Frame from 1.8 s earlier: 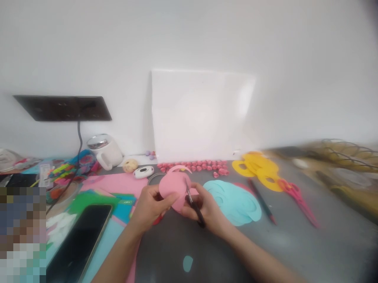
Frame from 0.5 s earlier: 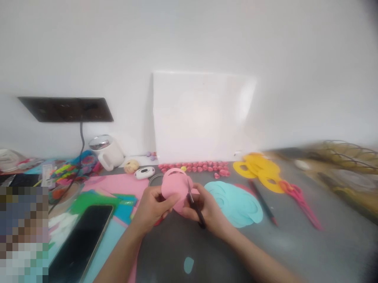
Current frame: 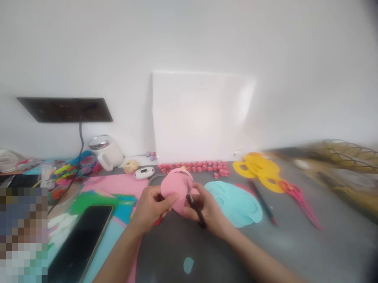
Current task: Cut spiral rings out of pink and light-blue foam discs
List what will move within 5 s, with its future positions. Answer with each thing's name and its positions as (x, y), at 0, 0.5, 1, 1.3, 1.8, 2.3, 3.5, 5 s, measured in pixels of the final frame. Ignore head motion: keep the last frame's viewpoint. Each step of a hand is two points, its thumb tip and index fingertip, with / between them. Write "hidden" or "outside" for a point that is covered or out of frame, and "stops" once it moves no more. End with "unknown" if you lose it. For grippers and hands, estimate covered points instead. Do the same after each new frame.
left hand: (179, 193)/(170, 206) (179, 192)/(171, 205) (179, 192)/(170, 205) (180, 194)/(169, 205) (179, 193)/(171, 203) (177, 190)/(171, 202) (180, 193)/(171, 206) (182, 193)/(170, 214)
right hand: (179, 215)/(185, 191) (179, 213)/(185, 192) (179, 214)/(184, 191) (179, 215)/(185, 190) (179, 215)/(186, 192) (179, 215)/(186, 192) (178, 224)/(184, 203) (177, 224)/(182, 206)

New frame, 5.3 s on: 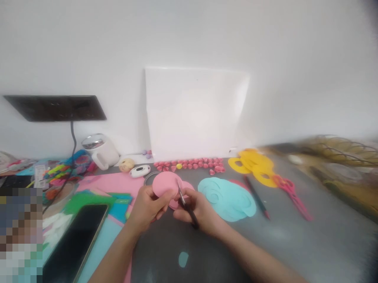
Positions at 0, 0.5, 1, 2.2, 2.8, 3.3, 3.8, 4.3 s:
left hand: (175, 191)/(163, 211) (173, 189)/(163, 210) (174, 190)/(164, 209) (175, 194)/(165, 210) (173, 191)/(162, 208) (173, 192)/(166, 208) (177, 198)/(166, 207) (173, 192)/(165, 203)

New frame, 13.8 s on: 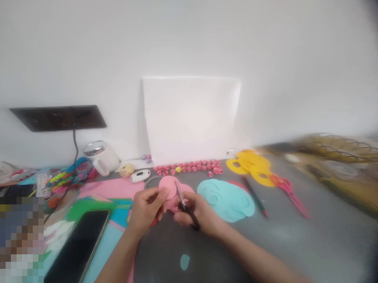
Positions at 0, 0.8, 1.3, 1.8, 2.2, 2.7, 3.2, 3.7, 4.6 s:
left hand: (169, 191)/(162, 209) (175, 194)/(169, 216) (175, 194)/(168, 212) (170, 192)/(164, 211) (173, 195)/(165, 211) (175, 198)/(165, 212) (171, 195)/(164, 207) (173, 194)/(167, 208) (174, 195)/(169, 208)

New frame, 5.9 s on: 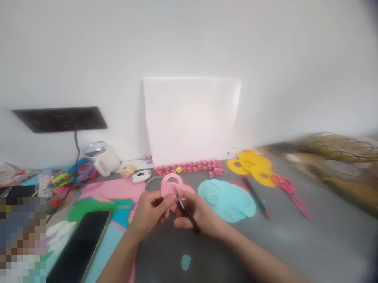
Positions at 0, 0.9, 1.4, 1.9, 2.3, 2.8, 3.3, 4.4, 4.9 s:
left hand: (174, 195)/(169, 212) (169, 190)/(163, 209) (171, 190)/(165, 210) (174, 193)/(167, 212) (170, 192)/(163, 209) (172, 191)/(170, 204) (176, 193)/(169, 214) (172, 192)/(171, 202) (173, 193)/(167, 211)
right hand: (172, 231)/(176, 209) (172, 222)/(179, 212) (172, 220)/(176, 211) (172, 224)/(180, 208) (172, 224)/(177, 208) (173, 219)/(179, 208) (173, 225)/(177, 206) (172, 221)/(181, 209) (172, 226)/(181, 208)

